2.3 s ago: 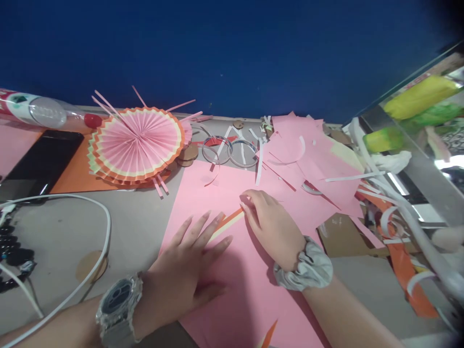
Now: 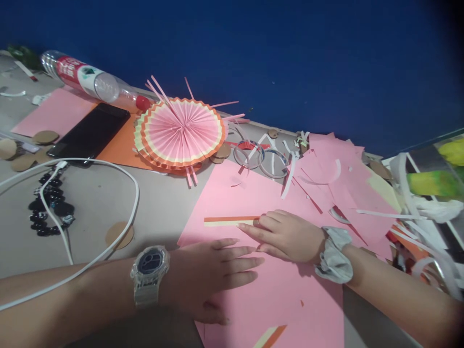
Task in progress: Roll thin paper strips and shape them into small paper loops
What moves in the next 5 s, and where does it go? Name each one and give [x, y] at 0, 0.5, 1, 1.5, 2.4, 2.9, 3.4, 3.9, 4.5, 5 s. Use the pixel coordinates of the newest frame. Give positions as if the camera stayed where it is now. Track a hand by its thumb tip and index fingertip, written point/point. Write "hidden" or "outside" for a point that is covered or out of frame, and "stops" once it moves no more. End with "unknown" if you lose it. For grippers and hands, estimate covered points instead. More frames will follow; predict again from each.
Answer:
pink paper sheet with orange and yellow border: [245, 278] [245, 279] [245, 278] [245, 279] [244, 279] [244, 279] [243, 280] [243, 277] [242, 278] [248, 259]
left hand: [244, 317]/[272, 271] [244, 317]/[273, 272] [243, 319]/[272, 271] [244, 319]/[272, 272] [247, 327]/[274, 273] [244, 326]/[272, 273] [245, 323]/[272, 272] [245, 322]/[273, 273] [246, 322]/[271, 271] [262, 304]/[268, 243]
right hand: [273, 244]/[253, 221] [271, 243]/[254, 221] [270, 240]/[253, 219] [271, 242]/[253, 221] [256, 238]/[237, 216] [268, 242]/[249, 218] [257, 240]/[237, 216] [240, 233]/[221, 216] [239, 229]/[219, 216] [283, 249]/[269, 227]

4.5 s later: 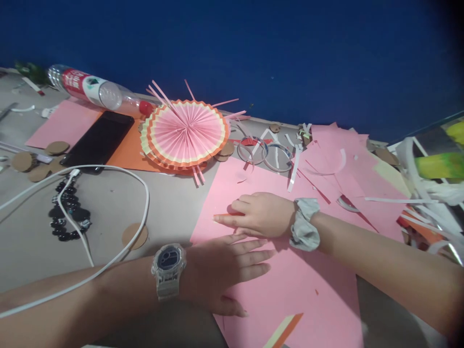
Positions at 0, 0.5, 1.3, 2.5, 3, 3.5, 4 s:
pink paper sheet with orange and yellow border: [257, 271] [261, 253] [285, 244] stops
left hand: [264, 313]/[284, 263] [278, 295]/[279, 236] [265, 347]/[294, 305] outside/[276, 294] outside/[275, 295] outside/[277, 294] outside/[277, 295]
right hand: [249, 225]/[228, 213] [295, 241]/[279, 221] [284, 240]/[270, 215] [259, 285]/[254, 244] stops

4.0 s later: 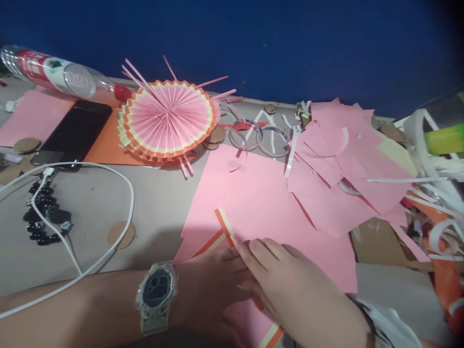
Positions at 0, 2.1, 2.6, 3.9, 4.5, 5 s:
left hand: [258, 345]/[272, 285] [256, 339]/[267, 285] [259, 330]/[284, 277] stops
right hand: [256, 274]/[246, 236] [270, 275]/[247, 242] [279, 258]/[256, 233] [285, 250]/[253, 230] [270, 256]/[252, 231] [268, 261]/[249, 231]

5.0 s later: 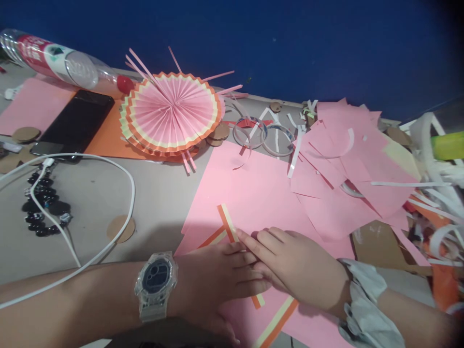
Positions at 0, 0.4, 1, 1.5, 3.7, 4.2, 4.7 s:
right hand: [268, 260]/[250, 229] [267, 262]/[249, 230] [265, 257]/[248, 228] [265, 255]/[248, 227] [252, 262]/[247, 232] [248, 255]/[244, 225] [249, 214]/[242, 189]

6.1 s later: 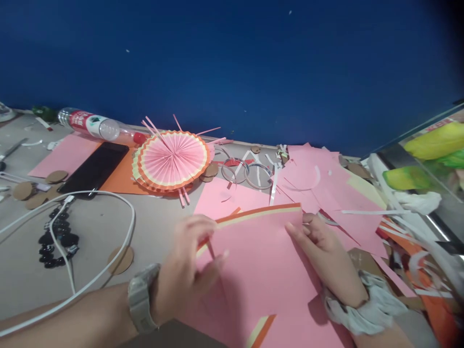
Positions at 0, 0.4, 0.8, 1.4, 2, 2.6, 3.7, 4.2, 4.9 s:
pink paper sheet with orange and yellow border: [262, 266] [261, 286] [256, 283] [235, 236] [247, 274] [243, 282] stops
tiny thin pink paper strip: [227, 199] [227, 199] [227, 199] [227, 199] [227, 199] [250, 169] [228, 249] [232, 255] [232, 258]
left hand: [231, 251]/[233, 228] [239, 245]/[239, 254] [238, 253]/[238, 266] [219, 233]/[224, 235] [219, 324]/[236, 324] [232, 259]/[241, 273] [237, 246]/[236, 261] [239, 259]/[241, 259] [232, 246]/[224, 260]
right hand: [300, 221]/[308, 228] [284, 248]/[284, 240] [280, 241]/[278, 249] [299, 248]/[288, 236] [274, 221]/[266, 223] [286, 165]/[283, 166] [252, 251]/[243, 246] [253, 253]/[249, 247] [254, 262]/[250, 250]

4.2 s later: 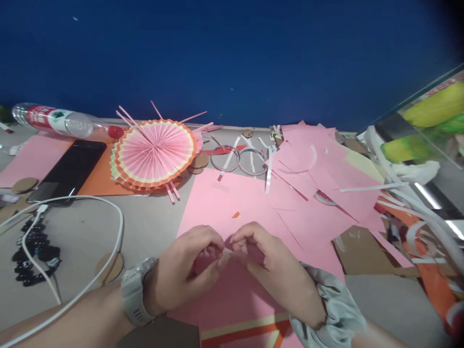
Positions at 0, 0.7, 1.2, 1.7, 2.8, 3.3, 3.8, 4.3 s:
tiny thin pink paper strip: [227, 251] [227, 254] [228, 257] [228, 255] [227, 255] [217, 250] [204, 235] [211, 233]
left hand: [235, 255]/[236, 255] [227, 242]/[218, 259] [236, 252]/[233, 268] [224, 264]/[234, 266] [231, 260]/[231, 267] [231, 243]/[220, 261] [218, 216]/[222, 240] [217, 217]/[218, 227]
right hand: [249, 246]/[245, 241] [250, 256]/[245, 245] [251, 250]/[244, 244] [249, 249]/[249, 251] [245, 253]/[251, 263] [246, 248]/[252, 262] [256, 236]/[262, 251] [259, 231]/[263, 247]

